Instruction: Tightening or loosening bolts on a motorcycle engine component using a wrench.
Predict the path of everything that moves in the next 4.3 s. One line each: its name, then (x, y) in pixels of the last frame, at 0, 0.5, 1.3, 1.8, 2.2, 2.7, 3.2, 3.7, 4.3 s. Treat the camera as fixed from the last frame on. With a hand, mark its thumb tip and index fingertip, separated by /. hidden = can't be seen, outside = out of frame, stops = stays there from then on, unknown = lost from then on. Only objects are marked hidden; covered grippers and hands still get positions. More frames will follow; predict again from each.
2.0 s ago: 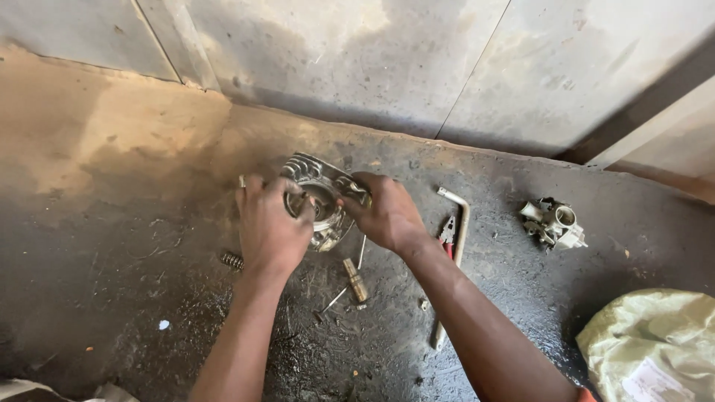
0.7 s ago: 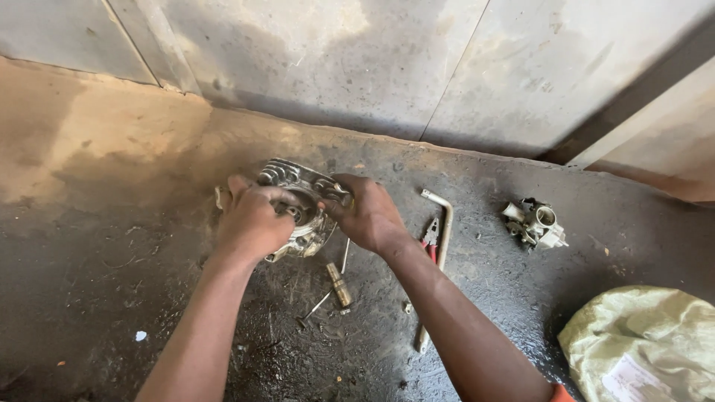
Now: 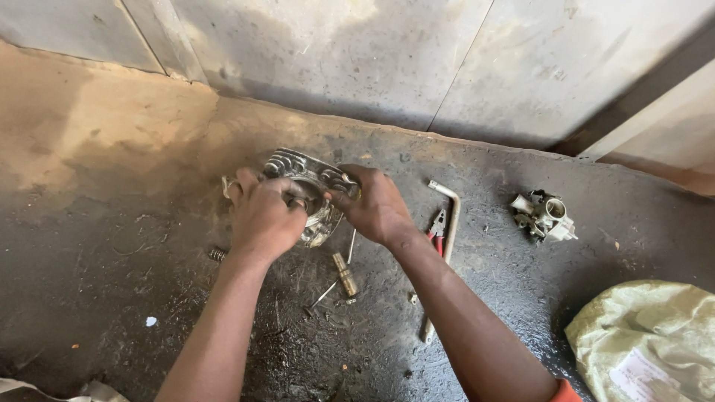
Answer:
finned metal cylinder head: (306, 195) (306, 194) (305, 199) (300, 202) (300, 200) (301, 201) (300, 201) (295, 206) (296, 208)
left hand: (300, 209)/(303, 204) (289, 204)/(293, 200) (284, 215)/(291, 212) (287, 219)/(292, 212) (285, 221)/(288, 213) (300, 222)/(295, 216) (280, 222)/(252, 211) (278, 214)/(261, 201) (288, 193)/(266, 199)
right hand: (322, 194)/(330, 171) (325, 192)/(333, 170) (319, 204)/(332, 175) (322, 205)/(330, 173) (324, 203)/(331, 171) (325, 203)/(331, 170) (324, 202)/(332, 168) (315, 212)/(328, 178) (320, 211)/(331, 179)

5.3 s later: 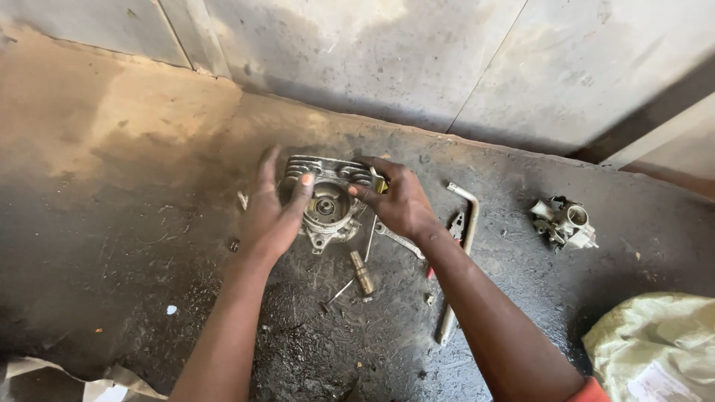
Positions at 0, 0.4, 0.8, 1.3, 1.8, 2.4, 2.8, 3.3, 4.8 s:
finned metal cylinder head: (325, 200) (324, 194) (326, 183) (325, 182) (325, 183) (326, 184) (328, 187) (325, 187) (347, 184)
left hand: (311, 175)/(289, 161) (319, 152)/(312, 163) (312, 137)/(307, 150) (309, 136)/(307, 150) (310, 136)/(307, 150) (311, 135)/(307, 151) (311, 141)/(306, 156) (321, 165)/(306, 158) (357, 168)/(346, 155)
right hand: (348, 190)/(353, 161) (374, 190)/(376, 192) (360, 211)/(355, 225) (366, 203)/(358, 224) (366, 204)/(355, 214) (365, 205)/(354, 219) (368, 209)/(357, 222) (375, 209)/(365, 216) (379, 175)/(381, 182)

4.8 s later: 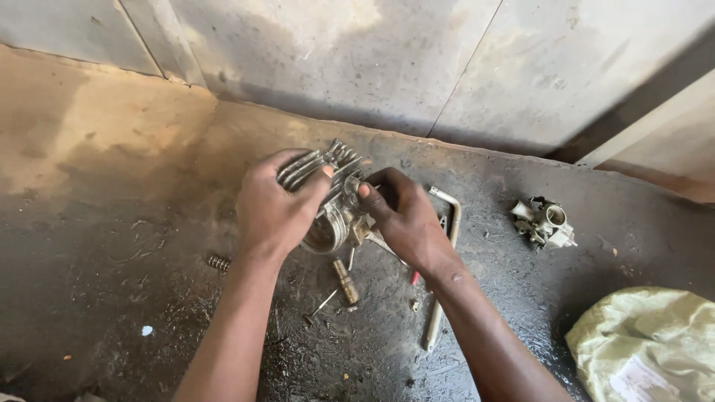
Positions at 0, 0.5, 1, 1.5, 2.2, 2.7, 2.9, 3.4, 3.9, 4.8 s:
combination wrench with ring end: hidden hidden hidden (378, 224) (379, 241) (373, 199) (370, 188) (370, 192) (372, 197) hidden
left hand: (335, 178)/(323, 165) (322, 178)/(315, 165) (317, 175)/(315, 163) (322, 177)/(318, 164) (321, 177)/(315, 164) (321, 179)/(314, 166) (321, 180)/(313, 167) (324, 181)/(315, 168) (336, 199)/(312, 168) (333, 194)/(314, 162)
right hand: (357, 185)/(360, 191) (362, 199)/(372, 203) (356, 200)/(365, 202) (360, 204)/(369, 236) (351, 201)/(358, 233) (354, 199)/(364, 223) (355, 201)/(360, 211) (358, 203)/(375, 209) (359, 205)/(370, 209) (357, 205)/(355, 210)

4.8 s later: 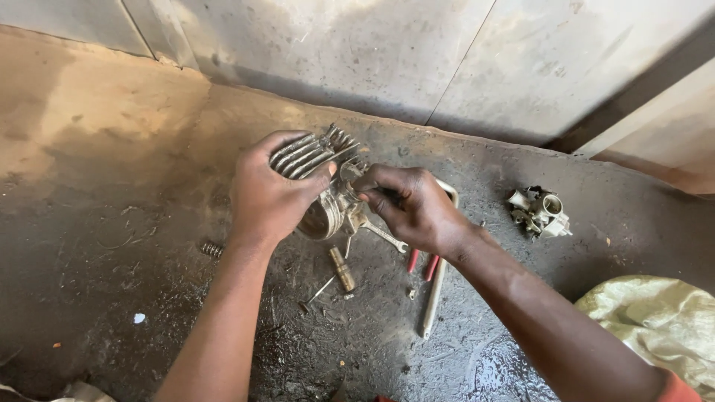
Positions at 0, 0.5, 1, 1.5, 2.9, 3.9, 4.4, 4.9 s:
combination wrench with ring end: hidden hidden hidden hidden hidden (382, 169) (415, 189) (384, 200)
right hand: (355, 189)/(353, 195) (357, 196)/(351, 192) (357, 191)/(352, 191) (356, 193)/(353, 188) (350, 186)/(363, 197) (373, 158)/(375, 186) (391, 157)/(392, 178) (384, 216)/(379, 211)

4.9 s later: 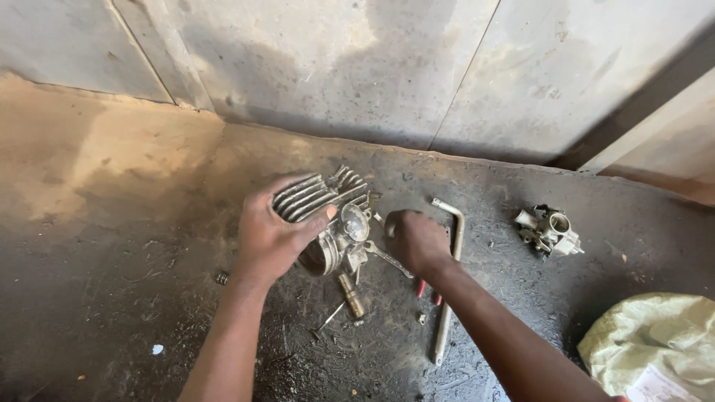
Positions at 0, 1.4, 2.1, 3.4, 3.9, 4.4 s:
finned metal cylinder head: (323, 219) (322, 230) (320, 238) stops
combination wrench with ring end: (388, 227) hidden (388, 261) stops
small double open-ended wrench: (389, 258) (385, 198) (368, 178) (380, 197) (371, 181) (388, 168)
left hand: (327, 220)/(315, 182) (326, 233)/(317, 191) (325, 237)/(317, 197) stops
right hand: (388, 242)/(384, 237) (401, 199)/(392, 205) (375, 170)/(374, 177) (395, 187)/(368, 193) (382, 162)/(356, 178) (389, 138)/(367, 175)

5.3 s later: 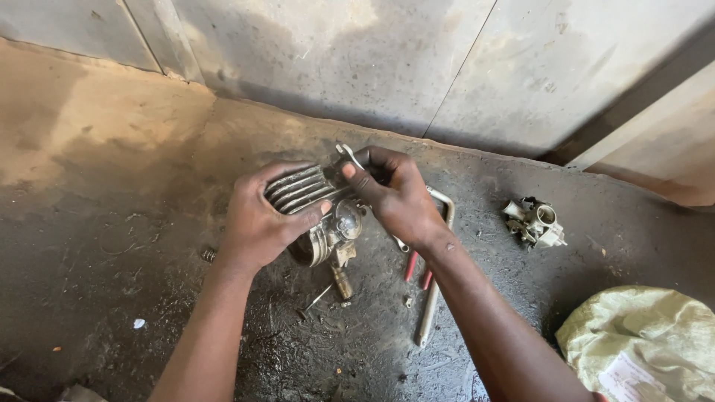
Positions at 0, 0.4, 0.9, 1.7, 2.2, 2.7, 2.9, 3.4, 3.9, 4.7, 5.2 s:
small double open-ended wrench: (355, 162) (369, 152) (393, 151) (370, 168) (379, 190) (345, 150) (344, 144) (341, 148) (339, 138) (351, 141) (358, 140)
right hand: (332, 167)/(331, 175) (368, 156)/(357, 174) (396, 125)/(382, 148) (382, 155)/(362, 161) (357, 191)/(346, 182) (314, 158)/(325, 177) (315, 142)/(327, 168) (322, 136)/(332, 169) (324, 112)/(322, 154) (341, 105)/(338, 150) (351, 110)/(346, 139)

